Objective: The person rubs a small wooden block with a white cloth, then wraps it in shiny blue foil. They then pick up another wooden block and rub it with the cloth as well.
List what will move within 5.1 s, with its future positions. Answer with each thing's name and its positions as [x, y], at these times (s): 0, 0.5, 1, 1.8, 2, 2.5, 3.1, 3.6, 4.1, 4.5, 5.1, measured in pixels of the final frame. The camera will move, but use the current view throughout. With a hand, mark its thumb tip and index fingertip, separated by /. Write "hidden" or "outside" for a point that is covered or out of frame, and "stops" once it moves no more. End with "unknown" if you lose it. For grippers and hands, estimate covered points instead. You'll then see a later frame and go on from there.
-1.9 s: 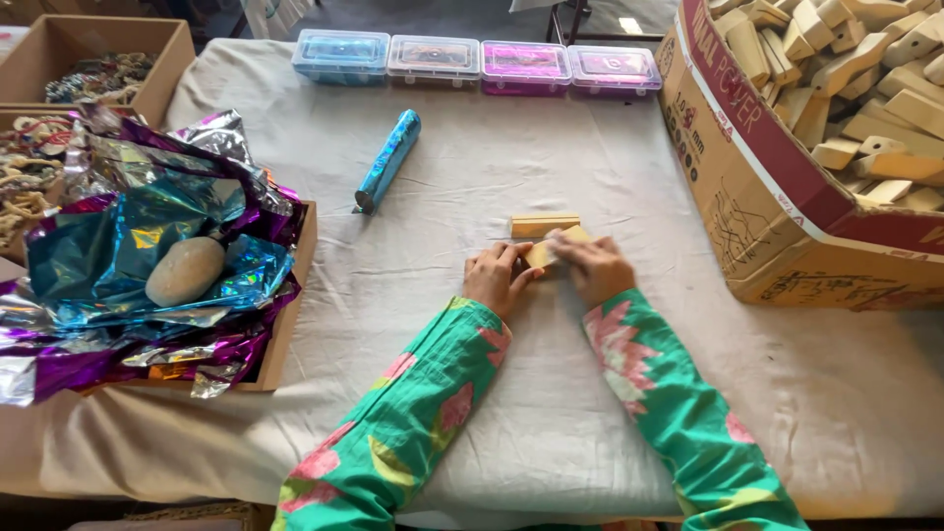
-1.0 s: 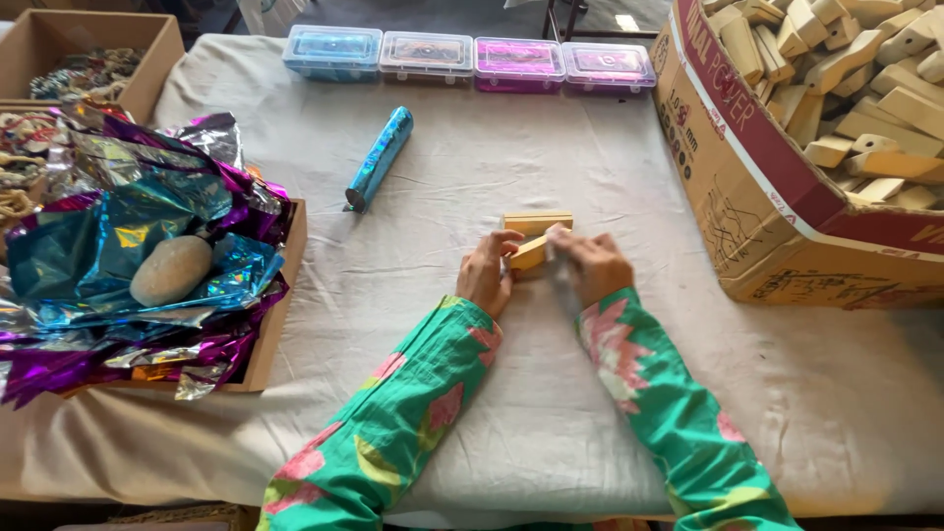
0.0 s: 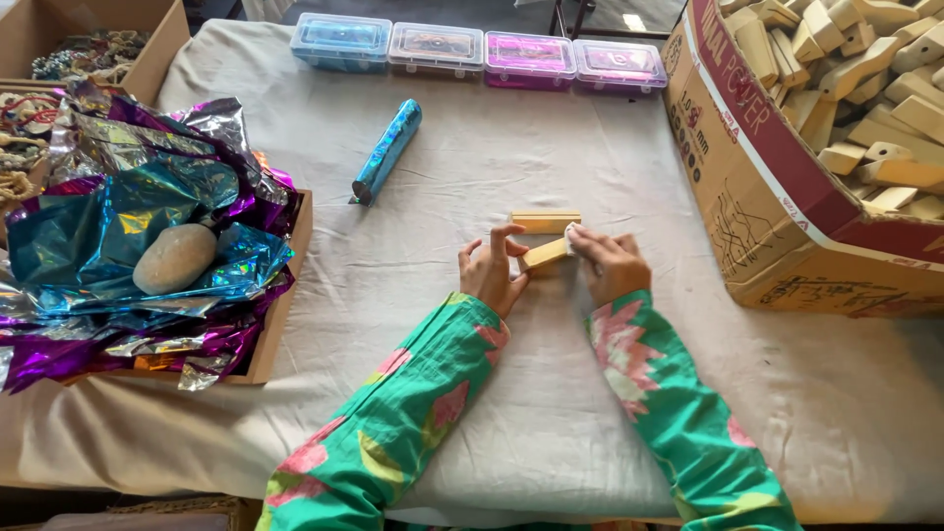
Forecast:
small wooden block: [547, 254] [546, 253] [565, 246] [554, 245] [551, 248] [547, 250] [558, 244] stops
small white cloth: [572, 236] [564, 239] [535, 252] [543, 246] [553, 237] [569, 231] [531, 255] [539, 249] [559, 235] [567, 232] [558, 239]
right hand: [582, 257]/[569, 232] [574, 262]/[556, 237] [551, 272]/[535, 253] [555, 265]/[541, 246] [565, 257]/[550, 240] [573, 251]/[562, 232] [551, 274]/[534, 253] [558, 265]/[541, 246] [567, 257]/[552, 238] [574, 254]/[559, 234] [572, 262]/[555, 241]

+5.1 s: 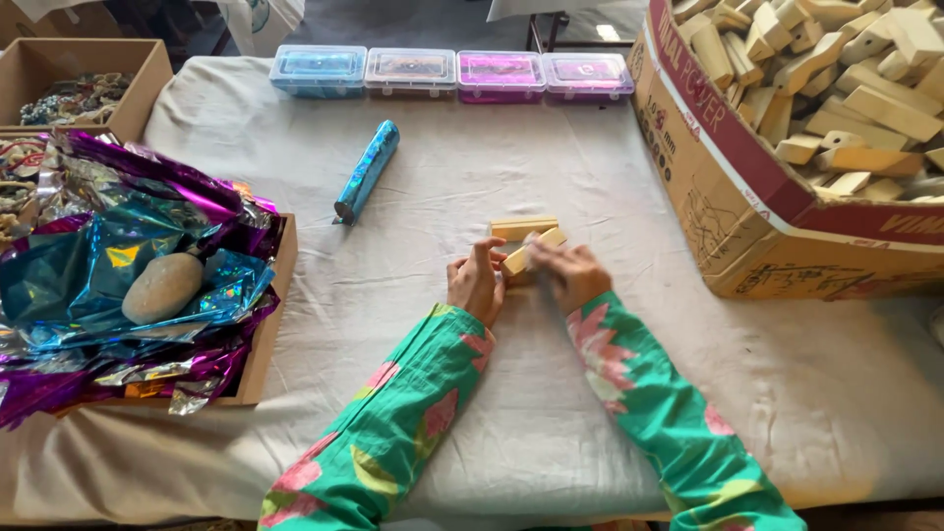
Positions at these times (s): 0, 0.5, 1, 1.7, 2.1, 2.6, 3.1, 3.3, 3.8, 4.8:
small wooden block: [531, 252] [538, 247] [533, 256] [567, 242] [538, 253] [521, 260] [519, 265] [527, 253] [526, 256] [521, 260]
small white cloth: [533, 245] [513, 259] [517, 258] [539, 247] [573, 240] [551, 242] [543, 244] [502, 269] [520, 256] [542, 239]
left hand: [501, 276]/[500, 240] [501, 276]/[498, 247] [484, 268]/[495, 237] [515, 277]/[504, 249] [512, 277]/[507, 246] [514, 287]/[498, 257] stops
right hand: [548, 266]/[530, 246] [535, 276]/[514, 258] [540, 274]/[517, 256] [555, 268]/[537, 251] [591, 253]/[571, 228] [565, 261]/[542, 239] [556, 264]/[535, 246] [526, 280]/[504, 269] [536, 273]/[517, 258] [557, 261]/[535, 243]

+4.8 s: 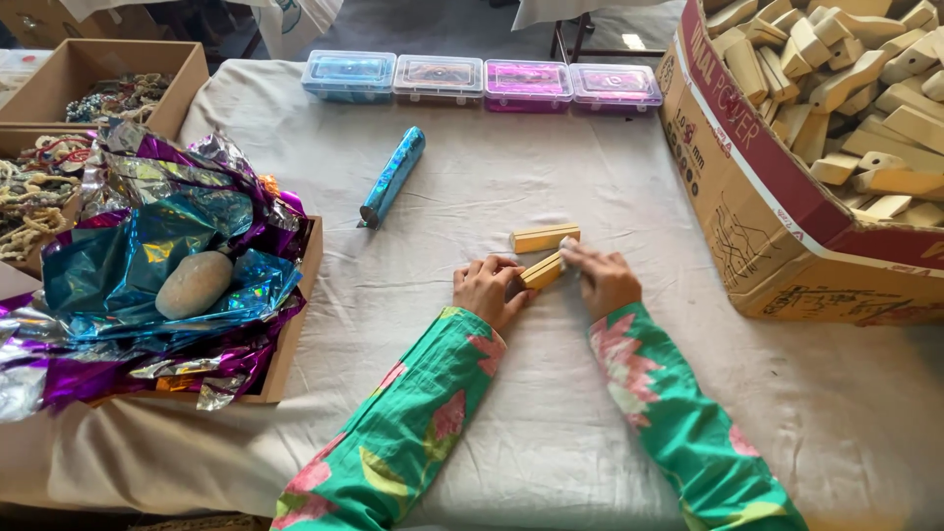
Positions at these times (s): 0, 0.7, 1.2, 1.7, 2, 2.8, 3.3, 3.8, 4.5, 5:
small white cloth: [568, 249] [539, 274] [519, 275] [512, 267] [550, 255] [568, 245] [563, 249] [547, 257] [574, 249] [580, 247]
left hand: [531, 294]/[521, 270] [527, 297]/[525, 253] [525, 286]/[511, 240] [520, 290]/[518, 243] [529, 284]/[513, 236] [530, 286]/[517, 238] [530, 287]/[518, 239] [531, 286]/[520, 242] [534, 291]/[521, 244] [536, 287]/[529, 262]
right hand: [582, 272]/[560, 253] [561, 290]/[539, 269] [546, 294]/[521, 274] [541, 288]/[523, 268] [568, 278]/[549, 256] [574, 267]/[559, 247] [574, 272]/[556, 253] [566, 280]/[549, 262] [584, 269]/[566, 253] [593, 271]/[574, 245]

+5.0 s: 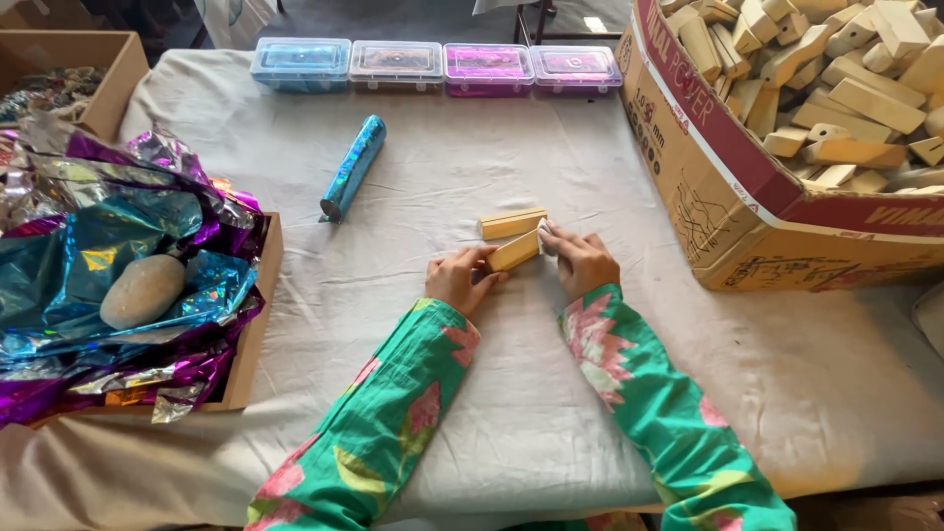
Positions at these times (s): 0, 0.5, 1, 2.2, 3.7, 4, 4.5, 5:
small white cloth: [544, 232] [532, 236] [526, 238] [512, 246] [534, 240] [503, 252] [506, 247] [521, 232]
left hand: [504, 274]/[495, 249] [505, 276]/[495, 253] [507, 275]/[494, 254] [495, 274]/[483, 232] [489, 277]/[487, 235] [488, 277]/[489, 236] [494, 269]/[494, 243] [497, 259]/[493, 256]
right hand: [559, 255]/[539, 230] [546, 261]/[526, 241] [547, 258]/[526, 238] [527, 264]/[507, 246] [546, 257]/[527, 239] [527, 269]/[504, 254] [524, 266]/[503, 246] [540, 257]/[518, 232]

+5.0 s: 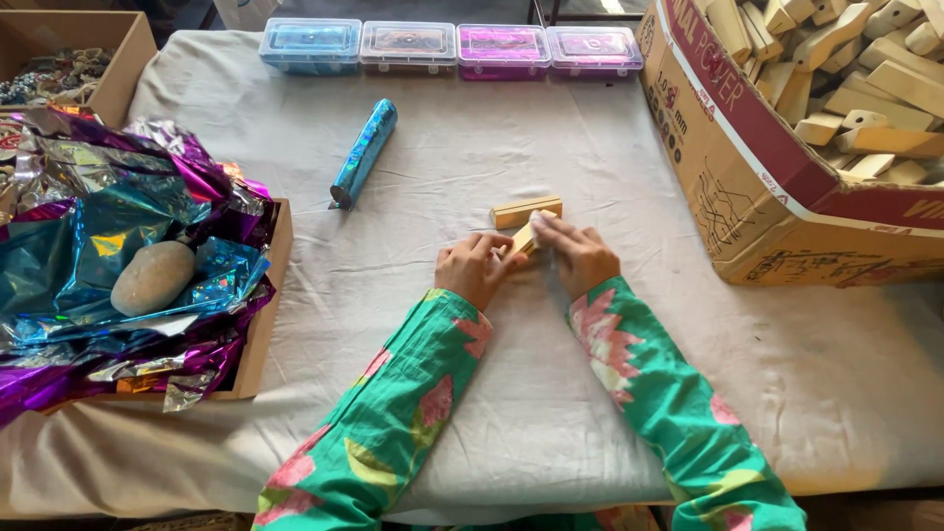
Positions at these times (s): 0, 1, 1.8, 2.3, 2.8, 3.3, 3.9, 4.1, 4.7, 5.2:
small wooden block: [527, 237] [539, 234] [537, 248] [546, 242] [539, 240] [541, 232] [510, 261] [511, 258] [465, 225] [460, 228]
small white cloth: [537, 223] [519, 244] [536, 242] [513, 256] [516, 245] [513, 256] [519, 257] [538, 249] [555, 244] [552, 249]
left hand: [511, 250]/[507, 247] [512, 255]/[504, 237] [515, 268]/[507, 248] [511, 269]/[507, 247] [506, 252]/[498, 239] [501, 263]/[502, 237] [510, 265]/[510, 241] [518, 263]/[512, 244] [460, 238]/[451, 210] [513, 240]/[502, 215]
right hand: [555, 249]/[533, 223] [548, 254]/[530, 230] [551, 252]/[535, 236] [539, 261]/[518, 246] [538, 264]/[517, 242] [537, 265]/[518, 245] [537, 263]/[518, 247] [549, 248]/[535, 231] [566, 249]/[555, 229] [548, 250]/[549, 233]

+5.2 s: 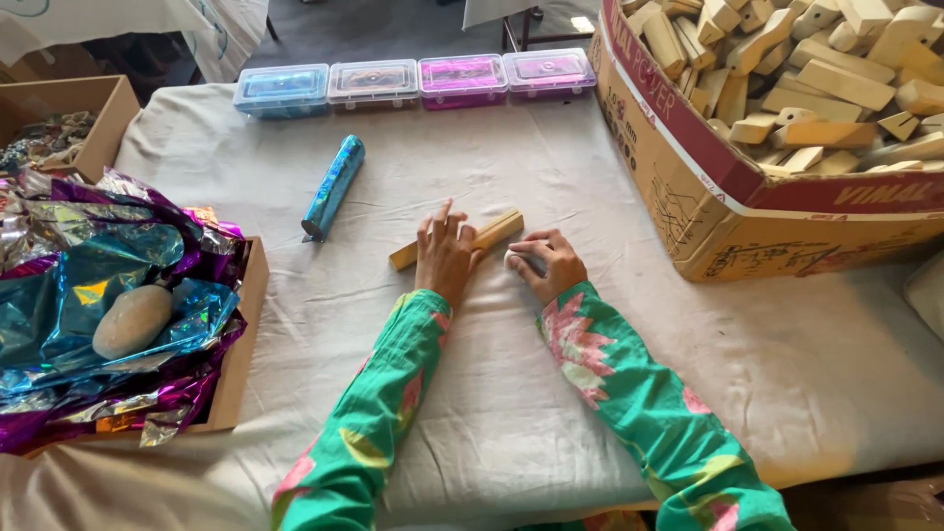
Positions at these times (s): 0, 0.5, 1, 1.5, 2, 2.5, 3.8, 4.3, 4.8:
small wooden block: [494, 232] [500, 258] [509, 263] [511, 261] [507, 255] [508, 255] [505, 256] [497, 263] [495, 261]
small white cloth: [518, 260] [549, 237] [502, 265] [482, 279] [477, 280] [492, 270] [483, 274] [515, 252] [524, 248]
left hand: [482, 253]/[469, 230] [487, 285]/[476, 261] [490, 289]/[483, 263] [488, 288]/[478, 266] [478, 287]/[471, 265] [480, 287]/[471, 266] stops
right hand: [514, 260]/[513, 244] [526, 248]/[551, 213] [521, 275]/[504, 254] [501, 284]/[481, 272] [501, 284]/[479, 274] [506, 275]/[486, 266] [499, 279]/[481, 268] [521, 262]/[501, 248] [529, 259]/[508, 243]

